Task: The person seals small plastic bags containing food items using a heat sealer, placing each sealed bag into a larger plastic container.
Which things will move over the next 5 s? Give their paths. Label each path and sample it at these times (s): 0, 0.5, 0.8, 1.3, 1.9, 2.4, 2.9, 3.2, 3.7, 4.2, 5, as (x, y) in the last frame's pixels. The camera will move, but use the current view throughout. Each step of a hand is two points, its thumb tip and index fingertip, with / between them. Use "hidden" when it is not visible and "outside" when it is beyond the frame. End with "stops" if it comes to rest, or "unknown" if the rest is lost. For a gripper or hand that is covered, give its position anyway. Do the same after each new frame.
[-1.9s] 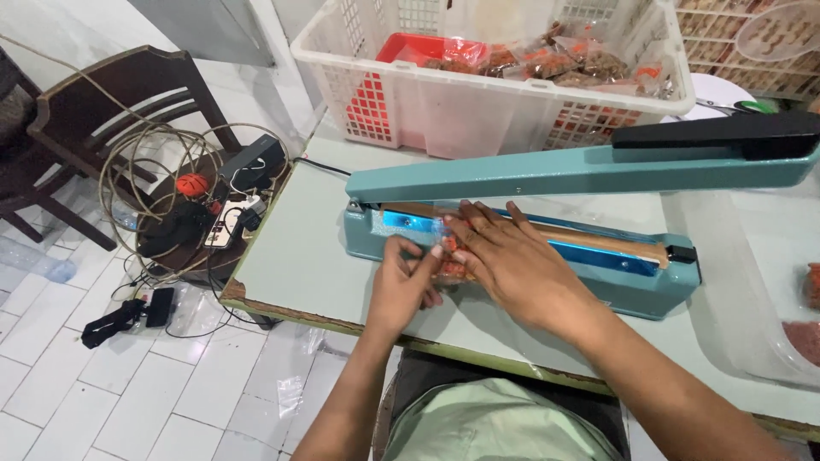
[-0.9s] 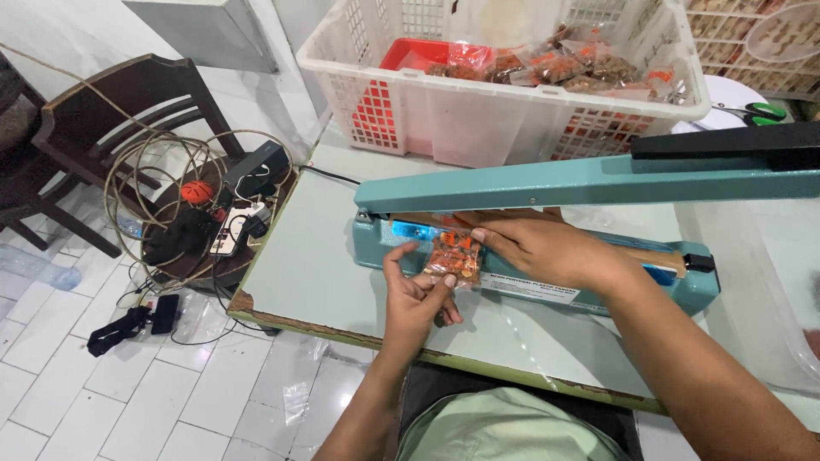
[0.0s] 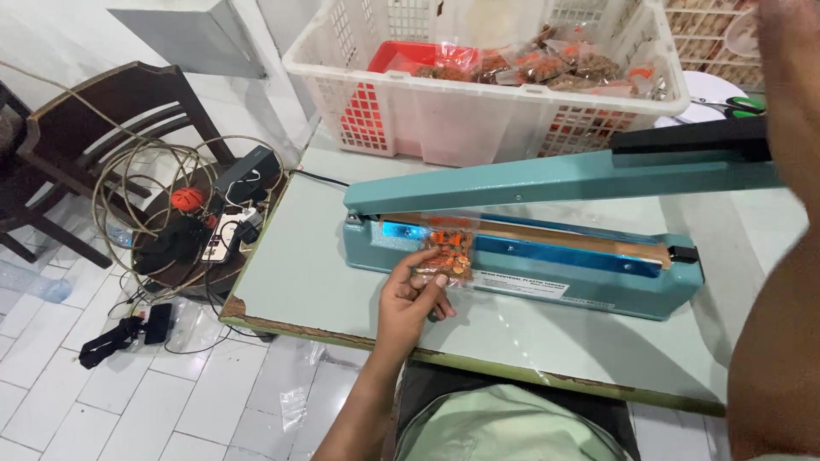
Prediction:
teal heat sealer with hinged arm: (536, 220) (524, 241) (526, 242) (526, 243) (525, 240) (524, 240) (523, 239) (521, 239) (521, 240) (521, 240) (527, 239)
left hand: (442, 278)/(439, 251) (443, 278)/(439, 250) (443, 277)/(439, 248) (414, 275)/(407, 257) (643, 299)/(655, 207) (645, 300)/(650, 215) (645, 298)/(648, 217) (646, 299)/(647, 217) (646, 298)/(647, 217) (647, 297)/(648, 218) (450, 267)/(458, 251)
right hand: (741, 47)/(744, 7) (631, 144)/(639, 136) (629, 155)/(639, 145) (627, 160)/(627, 163) (642, 167)/(646, 196) (639, 177)/(638, 205) (640, 178)/(644, 206) (641, 178)/(641, 205) (643, 176)/(642, 203) (647, 178)/(639, 199) (643, 162)/(637, 175)

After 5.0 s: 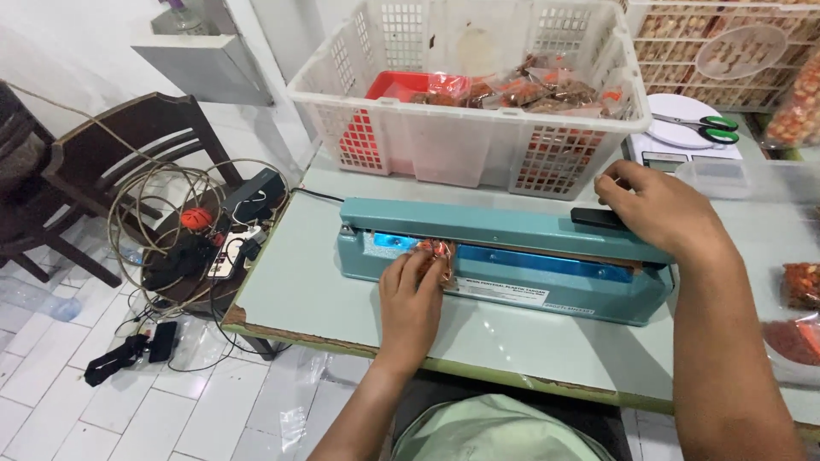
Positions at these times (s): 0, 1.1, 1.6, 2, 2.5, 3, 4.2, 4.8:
teal heat sealer with hinged arm: (507, 251) (511, 231) stops
small clear bag of orange-brown snacks: (436, 257) (434, 254) (441, 265) (507, 294) (524, 339) (531, 350) (526, 282) (515, 337)
left hand: (435, 278)/(441, 261) (437, 269)/(441, 247) (444, 288)/(447, 271) (519, 338)/(525, 327) (513, 317)/(509, 311) (521, 321)/(516, 332) (551, 335)/(541, 308) (505, 307)/(505, 311)
right hand: (602, 177)/(602, 190) (642, 247)/(646, 238) (550, 293)/(538, 292) (529, 304)/(497, 285) (550, 332)/(535, 313) (545, 328)/(538, 324) (548, 316)/(539, 292) (555, 319)/(541, 319)

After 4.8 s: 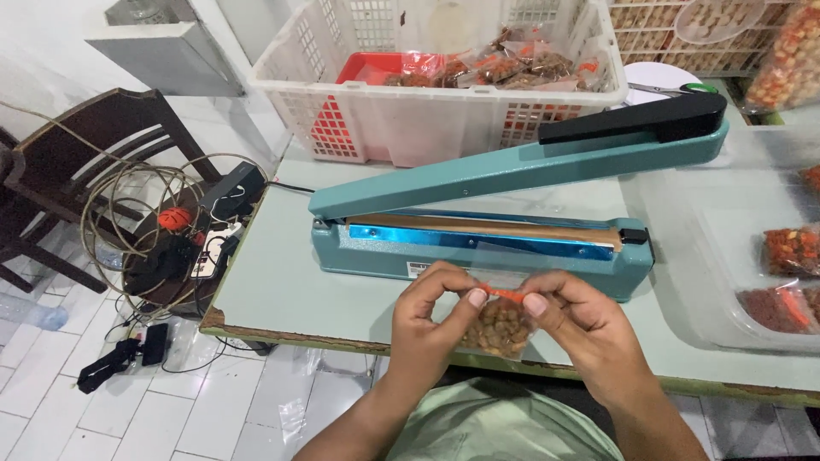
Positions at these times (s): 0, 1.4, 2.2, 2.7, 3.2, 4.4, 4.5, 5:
small clear bag of orange-brown snacks: (497, 319) (626, 267) (503, 38) stops
small clear bag of orange-brown snacks: (792, 251) (792, 251) (792, 251) (792, 251) outside (562, 298) (511, 306) (469, 276)
left hand: (480, 293)/(480, 296) (445, 286)/(472, 287) (455, 299)/(472, 306) (461, 302)/(474, 312) (466, 302)/(478, 308) (496, 320)/(502, 297) (506, 326)/(509, 302) (465, 291)/(460, 265)
right hand: (533, 301)/(519, 301) (619, 305)/(605, 252) outside outside (801, 224)/outside (578, 311)/(569, 270) (529, 315)/(515, 283) (515, 290)/(527, 258)

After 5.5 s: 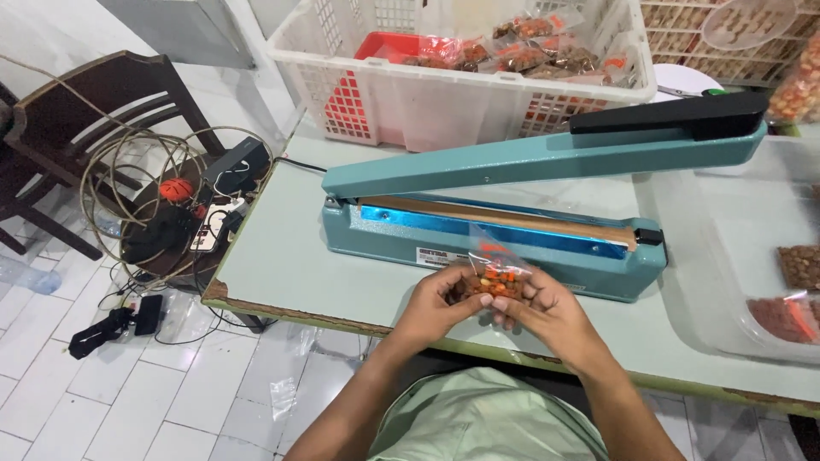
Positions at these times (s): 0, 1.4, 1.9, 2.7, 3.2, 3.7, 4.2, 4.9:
small clear bag of orange-brown snacks: (497, 275) (510, 280) (503, 278) (494, 293) (498, 287) (504, 276) (502, 277) (496, 282)
left hand: (489, 299)/(481, 285) (494, 302)/(489, 297) (493, 293)/(485, 302) (494, 301)/(484, 297) (488, 289)/(490, 278) stops
right hand: (499, 303)/(497, 277) (499, 304)/(491, 296) (500, 300)/(488, 294) (495, 303)/(490, 304) (504, 296)/(494, 280) (500, 300)/(500, 277) (494, 311)/(502, 286) (500, 297)/(507, 290)

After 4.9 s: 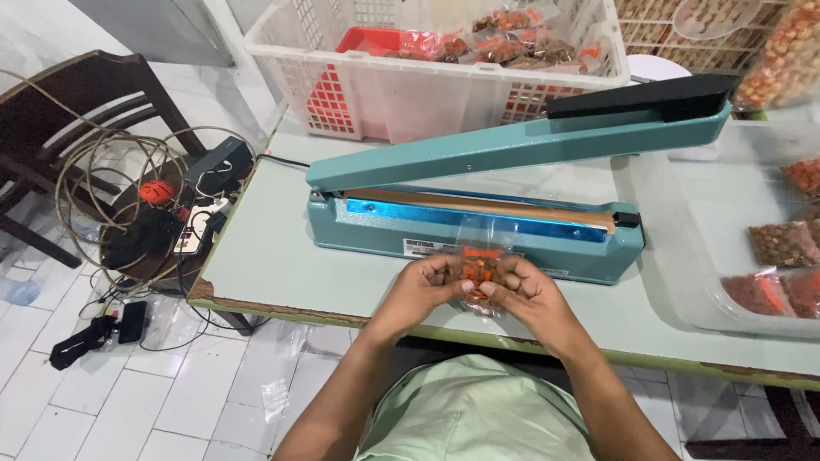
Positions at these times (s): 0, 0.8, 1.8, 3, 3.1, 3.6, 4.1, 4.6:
small clear bag of orange-brown snacks: (479, 269) (481, 270) (473, 278) (466, 285) (466, 285) (480, 267) (477, 266) (465, 257)
left hand: (478, 285)/(473, 269) (469, 273)/(467, 271) (480, 284)/(471, 274) (478, 295)/(472, 281) (476, 292)/(471, 282) (478, 288)/(473, 263) (467, 272)/(465, 256) (453, 256)/(452, 248)
right hand: (484, 283)/(490, 277) (481, 283)/(483, 271) (484, 286)/(478, 272) (480, 294)/(475, 284) (480, 292)/(473, 283) (492, 274)/(487, 266) (483, 284)/(489, 263) (495, 254)/(487, 228)

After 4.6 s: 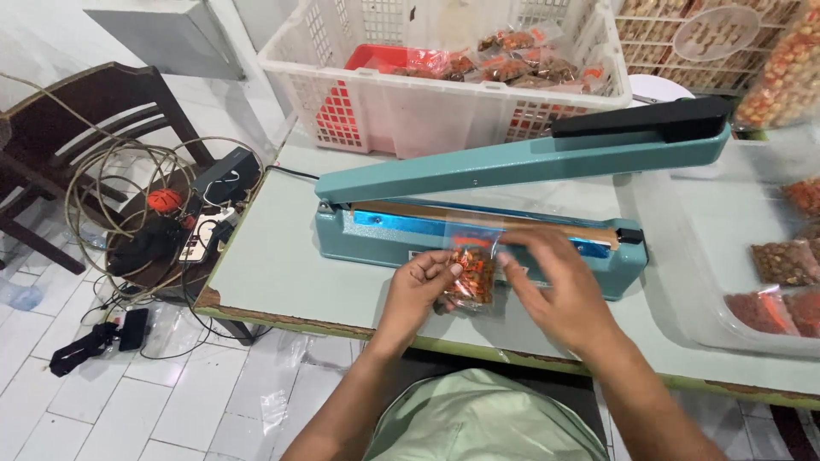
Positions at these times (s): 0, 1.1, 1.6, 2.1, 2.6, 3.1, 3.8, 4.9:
teal heat sealer with hinged arm: (493, 207) (493, 207) (493, 207) (493, 207) (493, 207) (493, 207) (493, 207) (489, 228)
small clear bag of orange-brown snacks: (470, 269) (432, 240) stops
left hand: (459, 268)/(458, 259) (424, 267)/(423, 234) (418, 262)/(420, 233) stops
right hand: (501, 266)/(494, 241) (430, 235)/(424, 208) (432, 245)/(424, 206) (451, 215)/(436, 203) (435, 231)/(422, 213) (433, 219)/(425, 214) (460, 247)/(463, 213) (578, 148)/(594, 185)

